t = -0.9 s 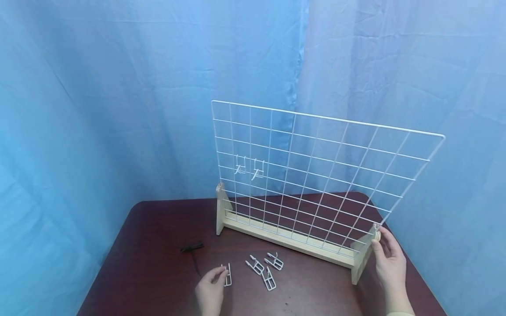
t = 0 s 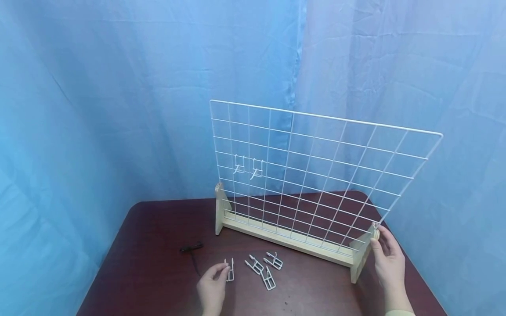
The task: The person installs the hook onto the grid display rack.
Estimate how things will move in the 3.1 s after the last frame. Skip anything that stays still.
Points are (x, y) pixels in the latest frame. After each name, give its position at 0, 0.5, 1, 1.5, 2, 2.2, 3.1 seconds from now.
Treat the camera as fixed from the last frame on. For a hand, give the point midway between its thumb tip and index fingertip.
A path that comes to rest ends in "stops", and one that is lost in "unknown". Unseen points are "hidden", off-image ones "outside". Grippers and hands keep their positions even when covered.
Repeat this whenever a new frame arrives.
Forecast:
white wire hook: (229, 269) (238, 259) (247, 242) (253, 215) (262, 202) (263, 199) (273, 179)
left hand: (232, 263) (241, 254) (249, 237) (255, 213) (262, 201) (264, 198) (274, 177)

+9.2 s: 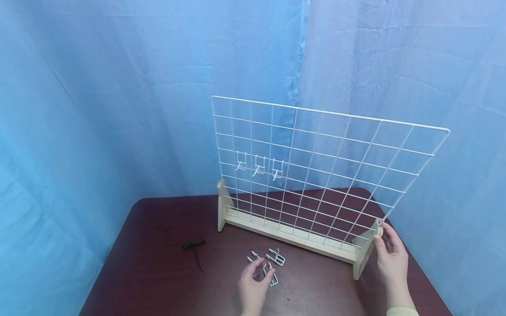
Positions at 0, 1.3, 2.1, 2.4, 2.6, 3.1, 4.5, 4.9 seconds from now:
white wire hook: (272, 277) (273, 275) (275, 276) (277, 276) (278, 276) (280, 268) (281, 221) (286, 208)
left hand: (273, 262) (275, 266) (278, 268) (279, 267) (280, 266) (283, 260) (283, 217) (288, 204)

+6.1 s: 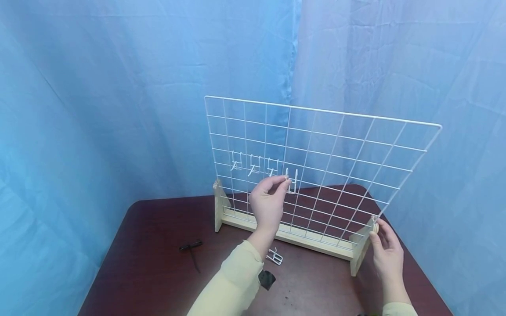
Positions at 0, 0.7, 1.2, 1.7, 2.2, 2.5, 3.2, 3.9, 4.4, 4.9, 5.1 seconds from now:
white wire hook: (292, 181) (294, 170) stops
left hand: (293, 178) (297, 168) (298, 169) (298, 176) (296, 179) (295, 179) (294, 181) (286, 198) (278, 210) (271, 223) (267, 227)

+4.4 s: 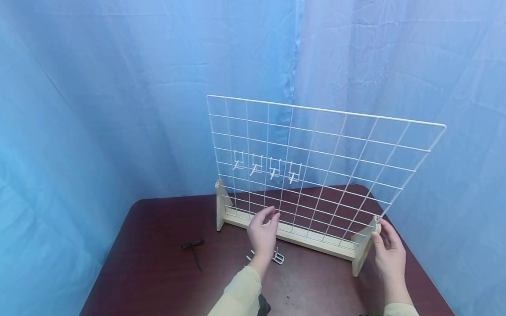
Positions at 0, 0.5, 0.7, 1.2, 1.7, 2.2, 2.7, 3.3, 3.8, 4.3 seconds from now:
left hand: (280, 209) (272, 222) (269, 227) (261, 235) (258, 240) (259, 248) (261, 250) stops

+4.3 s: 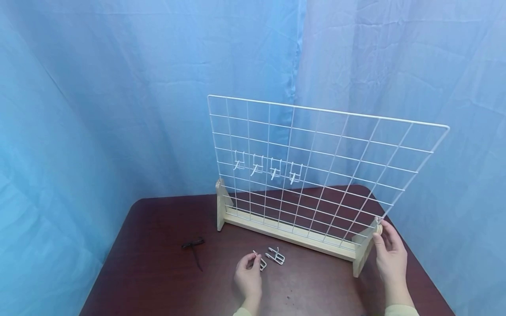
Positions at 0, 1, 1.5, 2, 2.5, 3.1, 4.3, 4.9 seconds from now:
white wire hook: (260, 261) (259, 257) (259, 251) (264, 244) (270, 241) (283, 231) (307, 192) (314, 180)
left hand: (262, 253) (262, 251) (263, 246) (266, 239) (272, 235) (285, 228) (310, 190) (318, 180)

